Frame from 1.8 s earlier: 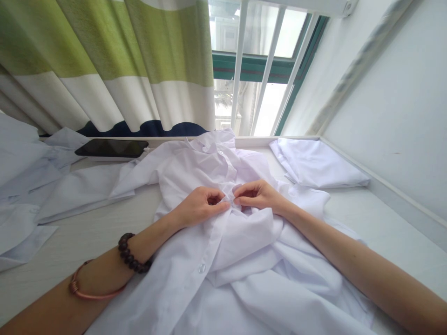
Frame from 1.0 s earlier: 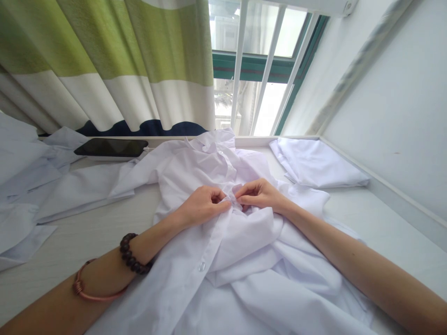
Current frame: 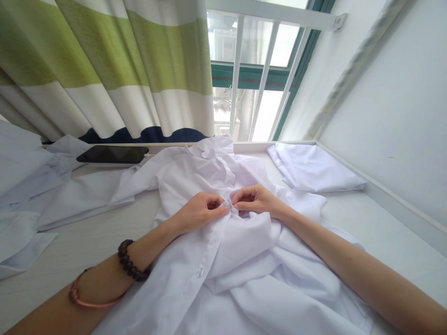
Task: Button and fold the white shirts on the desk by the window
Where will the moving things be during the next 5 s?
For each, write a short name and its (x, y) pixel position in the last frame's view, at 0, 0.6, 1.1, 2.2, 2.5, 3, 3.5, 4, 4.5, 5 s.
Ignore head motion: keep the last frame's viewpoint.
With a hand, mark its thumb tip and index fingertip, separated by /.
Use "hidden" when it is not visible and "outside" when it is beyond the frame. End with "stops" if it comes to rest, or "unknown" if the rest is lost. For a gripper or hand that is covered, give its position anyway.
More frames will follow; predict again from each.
left hand: (230, 211)/(218, 216) (230, 207)/(227, 203) (225, 206)/(229, 209) (229, 210)/(230, 212) (229, 216)/(234, 215) (232, 212)/(233, 215) (229, 213)/(234, 215) (224, 202)/(221, 206) (223, 211)/(215, 220) (176, 174)/(176, 183)
right hand: (235, 209)/(234, 207) (232, 209)/(235, 212) (233, 209)/(232, 213) (233, 210)/(235, 214) (237, 215)/(241, 219) (231, 211)/(234, 219) (230, 212)/(235, 223) (231, 202)/(239, 211) (230, 212)/(236, 218) (225, 202)/(234, 215)

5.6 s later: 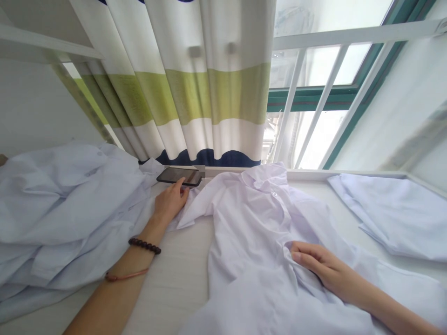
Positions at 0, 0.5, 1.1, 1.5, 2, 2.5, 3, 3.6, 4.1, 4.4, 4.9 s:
white button-up shirt: (281, 268) (282, 268) (282, 269) (284, 273) (288, 287) (292, 290) (297, 293) (293, 287) (293, 287) (292, 284) (290, 288)
left hand: (188, 188)/(187, 180) (186, 188)/(183, 182) (187, 189)/(184, 179) (186, 190)/(184, 178) (196, 190)/(197, 176) (289, 245)/(278, 260) (290, 262)/(287, 273) (271, 220)/(271, 225) (246, 191)/(246, 202) (268, 209)/(268, 216) (277, 247)/(260, 244)
right hand: (289, 253)/(302, 269) (290, 251)/(303, 269) (289, 250)/(305, 268) (290, 251)/(307, 268) (293, 249)/(307, 266) (295, 248)/(307, 263) (299, 257)/(314, 272) (355, 274)/(363, 287) (394, 262)/(393, 250) (312, 268)/(299, 252) (364, 272)/(348, 267)

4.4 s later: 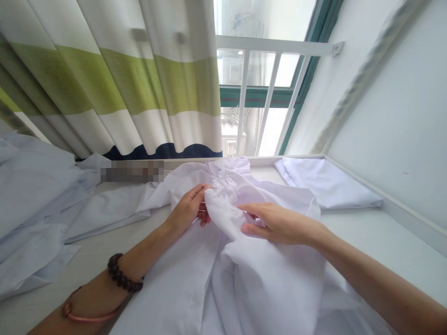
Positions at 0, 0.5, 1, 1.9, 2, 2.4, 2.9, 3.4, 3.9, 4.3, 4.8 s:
white button-up shirt: (230, 247) (230, 250) (228, 249) (235, 253) (236, 254) (236, 253) (236, 252) (237, 253) stops
left hand: (213, 189)/(215, 196) (224, 222)/(212, 223) (206, 201)/(202, 209) (236, 238)/(231, 234) (235, 235)/(228, 230) (233, 230)/(225, 245) (227, 213)/(223, 225) (235, 229)/(227, 235) (236, 232)/(232, 228) (223, 247)/(228, 241) (231, 249)/(229, 249)
right hand: (245, 229)/(240, 221) (276, 221)/(269, 223) (260, 183)/(267, 200) (230, 229)/(242, 239) (230, 231)/(237, 242) (230, 230)/(232, 235) (235, 224)/(235, 222) (231, 233)/(230, 229) (239, 232)/(243, 231) (251, 210)/(253, 211) (246, 218)/(251, 222)

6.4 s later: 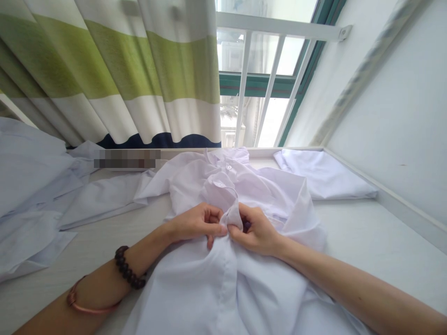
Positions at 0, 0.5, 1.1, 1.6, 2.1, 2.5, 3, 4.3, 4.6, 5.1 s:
left hand: (227, 234)/(227, 234) (231, 223)/(228, 229) (229, 227)/(220, 223) (232, 222)/(228, 211) (226, 221)/(225, 213) (227, 219)/(227, 213) (227, 214)/(226, 213) (227, 216)/(227, 216) (228, 217)/(232, 216) (225, 218)/(229, 220)
right hand: (232, 229)/(238, 228) (232, 223)/(238, 221) (230, 226)/(233, 224) (232, 213)/(241, 213) (232, 221)/(234, 220) (231, 212)/(234, 214) (232, 210)/(235, 210) (232, 219)/(235, 207) (231, 223)/(234, 211) (231, 222)/(233, 218)

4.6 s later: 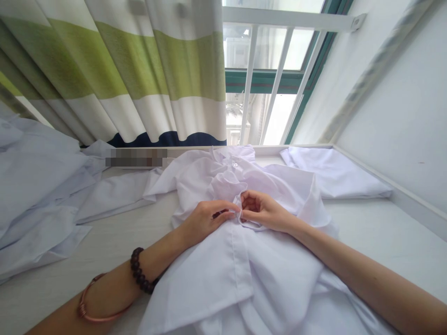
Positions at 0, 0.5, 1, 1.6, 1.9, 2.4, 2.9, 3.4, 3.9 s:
left hand: (234, 214)/(238, 213) (231, 214)/(235, 217) (230, 214)/(230, 215) (230, 220)/(223, 229) (232, 216)/(225, 227) (232, 214)/(231, 222) (231, 217)/(230, 217) (236, 224)/(235, 227) (243, 229)/(238, 236)
right hand: (237, 219)/(240, 207) (238, 218)/(239, 215) (240, 215)/(242, 220) (239, 218)/(241, 224) (238, 213)/(244, 220) (240, 215)/(248, 223) (257, 218)/(261, 242) (241, 229)/(253, 233) (251, 205)/(252, 215)

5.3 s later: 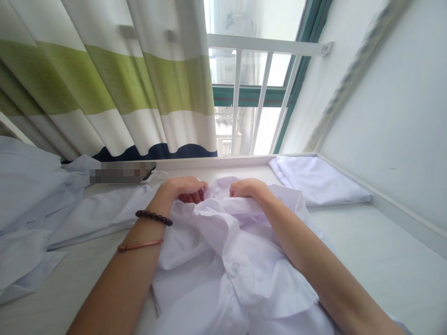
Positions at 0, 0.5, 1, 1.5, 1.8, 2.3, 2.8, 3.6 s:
white button-up shirt: (229, 253) (227, 244) (226, 246) (225, 237) (225, 242) stops
left hand: (213, 186)/(203, 198) (204, 166)/(201, 160) unknown

